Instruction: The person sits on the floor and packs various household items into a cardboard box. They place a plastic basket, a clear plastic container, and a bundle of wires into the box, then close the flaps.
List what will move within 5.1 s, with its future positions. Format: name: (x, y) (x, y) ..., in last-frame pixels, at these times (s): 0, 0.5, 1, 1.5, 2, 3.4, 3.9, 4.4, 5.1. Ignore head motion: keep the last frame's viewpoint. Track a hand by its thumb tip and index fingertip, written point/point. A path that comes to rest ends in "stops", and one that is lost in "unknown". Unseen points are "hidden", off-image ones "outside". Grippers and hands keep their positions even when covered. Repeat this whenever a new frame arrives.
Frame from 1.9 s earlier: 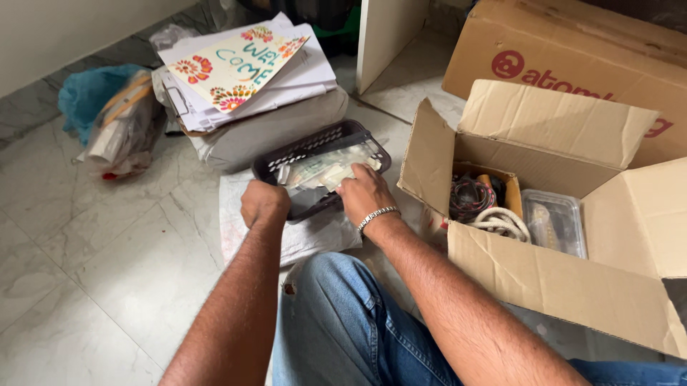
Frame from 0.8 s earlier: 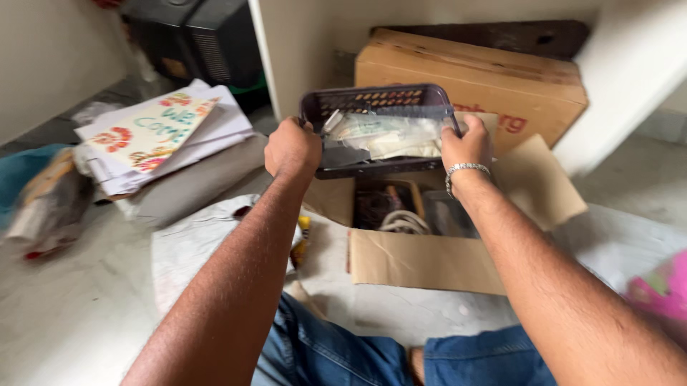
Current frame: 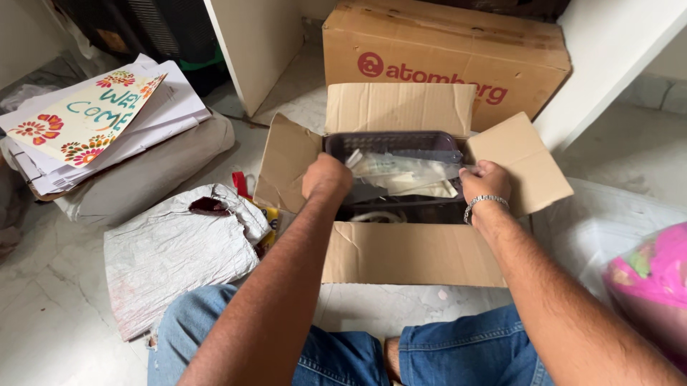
clear plastic packets with papers: (403, 175) (395, 179) (391, 179) (384, 176) (378, 169) (377, 167) (372, 164) (368, 167) (361, 166)
left hand: (337, 166)/(329, 165) (341, 178)/(323, 143) (370, 162)/(351, 138) (345, 155)/(334, 136) (352, 170)/(342, 140) (338, 175)/(326, 148) (358, 184)/(362, 178) (350, 189)/(364, 173) (344, 186)/(357, 177)
right hand: (462, 172)/(478, 164) (428, 180)/(455, 176) (418, 180)/(409, 173) (412, 186)/(411, 175) (406, 185)/(407, 173) (377, 196)/(371, 185) (385, 183)/(384, 180) (391, 205)/(391, 192) (406, 174)/(394, 167)

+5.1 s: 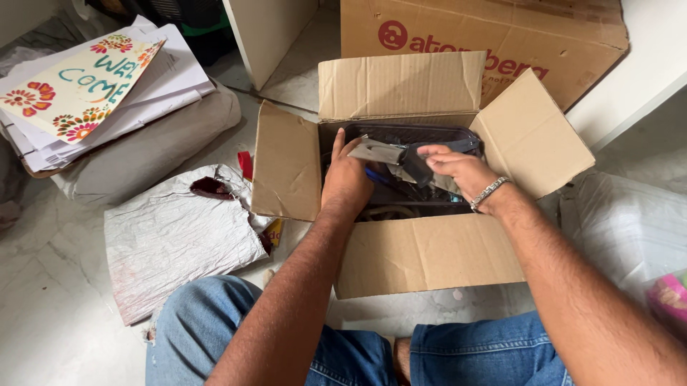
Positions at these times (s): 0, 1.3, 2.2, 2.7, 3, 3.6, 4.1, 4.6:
clear plastic packets with papers: (381, 153) (404, 122) (406, 115) (394, 148) (401, 161) (397, 159) (401, 160) (400, 151)
left hand: (361, 174)/(376, 166) (362, 177)/(353, 118) (372, 141)/(355, 123) (360, 130)/(338, 118) (358, 152)/(345, 115) (365, 156)/(352, 139) (360, 168)/(343, 148) (352, 167)/(341, 146)
right hand: (430, 165)/(418, 156) (437, 153)/(435, 152) (442, 148)/(437, 144) (447, 159)/(435, 149) (434, 183)/(436, 164) (423, 173)/(414, 165) (427, 164)/(444, 137) (455, 154)/(432, 141)

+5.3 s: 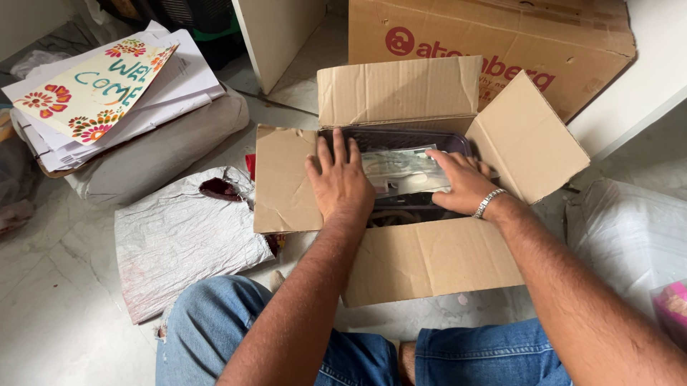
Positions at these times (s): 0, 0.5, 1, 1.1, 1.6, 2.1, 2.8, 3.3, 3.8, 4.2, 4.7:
dark purple plastic basket: (403, 169) (405, 167) (400, 173) (399, 177) (414, 187) stops
Fortune cardboard box: (408, 184) (408, 184) (408, 184) (408, 184) (407, 193) (401, 180) (408, 174) (416, 196) (406, 204) (408, 196) (414, 186)
left hand: (367, 178)/(346, 136) (366, 173)/(337, 143) (345, 173)/(332, 136) (347, 174)/(331, 135) (449, 232)/(418, 192) (428, 215)/(403, 163) (325, 176)/(304, 155) (401, 271)/(404, 187) (399, 180)/(382, 159) (382, 168)/(359, 142) (365, 147)/(342, 121)
right hand: (440, 199)/(430, 152) (432, 174)/(433, 141) (440, 163)/(454, 136) (440, 163)/(452, 137) (431, 188)/(438, 162) (468, 180)/(481, 149) (525, 153)/(532, 136) (434, 216)/(442, 170) (529, 116)/(503, 140) (494, 170)/(515, 140) (494, 160)/(525, 115)

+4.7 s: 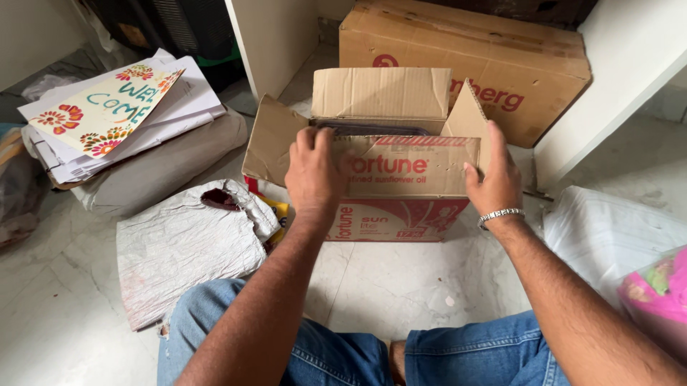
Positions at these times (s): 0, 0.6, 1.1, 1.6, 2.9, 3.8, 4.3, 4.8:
Fortune cardboard box: (384, 172) (376, 171) (378, 171) (381, 169) (376, 169) (369, 162) (373, 161) (385, 162)
left hand: (350, 153)/(329, 131) (277, 149)/(233, 146) (308, 156)/(294, 137) (315, 152)/(305, 138) (447, 160)/(448, 146) (437, 150)/(427, 147) (348, 117)/(321, 97) (323, 109)/(320, 138)
right hand: (466, 165)/(489, 124) (436, 162)/(453, 135) (432, 156)/(463, 140) (465, 150)/(488, 130) (484, 148)/(482, 132) (465, 154)/(445, 140) (447, 143)/(453, 139) (462, 140)/(467, 138)

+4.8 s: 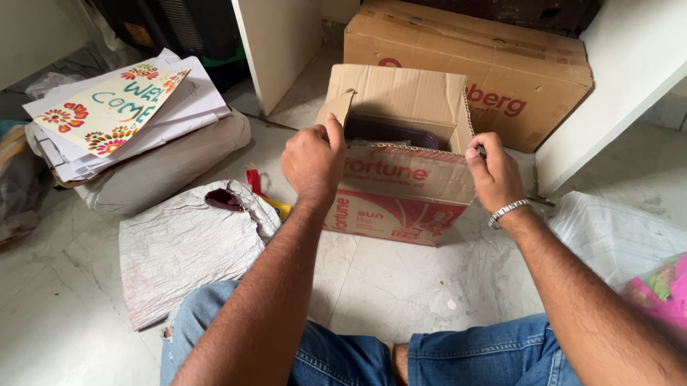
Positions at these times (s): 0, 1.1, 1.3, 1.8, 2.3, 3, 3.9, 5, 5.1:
left hand: (332, 116)/(328, 145) (353, 142)/(344, 136) (386, 127)/(381, 118) (434, 114)/(443, 77) (451, 96)/(462, 82) (446, 113)/(459, 107) (458, 116)/(463, 107) (461, 113)/(465, 106) (465, 125)/(462, 115)
right hand: (470, 149)/(474, 147) (475, 159)/(471, 155) (478, 152)/(474, 148) (486, 152)/(480, 148) (487, 155)/(480, 150) (487, 157)/(489, 134) (488, 159)/(489, 132) (486, 156)/(487, 135) (484, 151)/(484, 134)

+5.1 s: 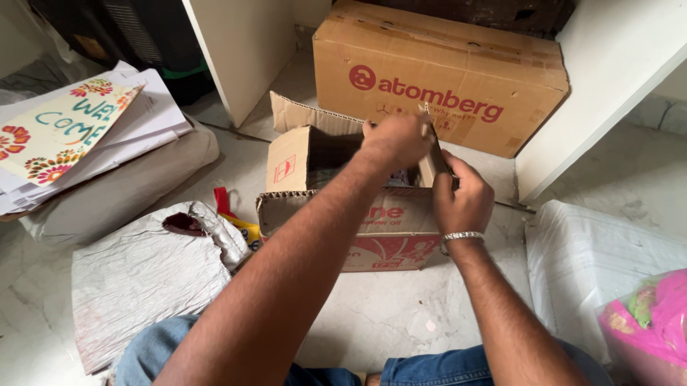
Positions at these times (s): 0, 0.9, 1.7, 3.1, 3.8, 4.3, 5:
Fortune cardboard box: (352, 195) (351, 198) (354, 201) (355, 209) (347, 215) (350, 215) (363, 212)
left hand: (428, 139)/(427, 127) (425, 185)/(401, 159) (365, 179)/(344, 156) (370, 194)/(356, 166) (312, 171)/(297, 138) (299, 165)/(284, 140) (273, 156)/(278, 160)
right hand: (447, 168)/(447, 149) (433, 164)/(425, 168) (431, 166)/(420, 167) (414, 186)/(427, 165) (414, 198)/(425, 188) (420, 190)/(421, 174) (424, 178)/(425, 167)

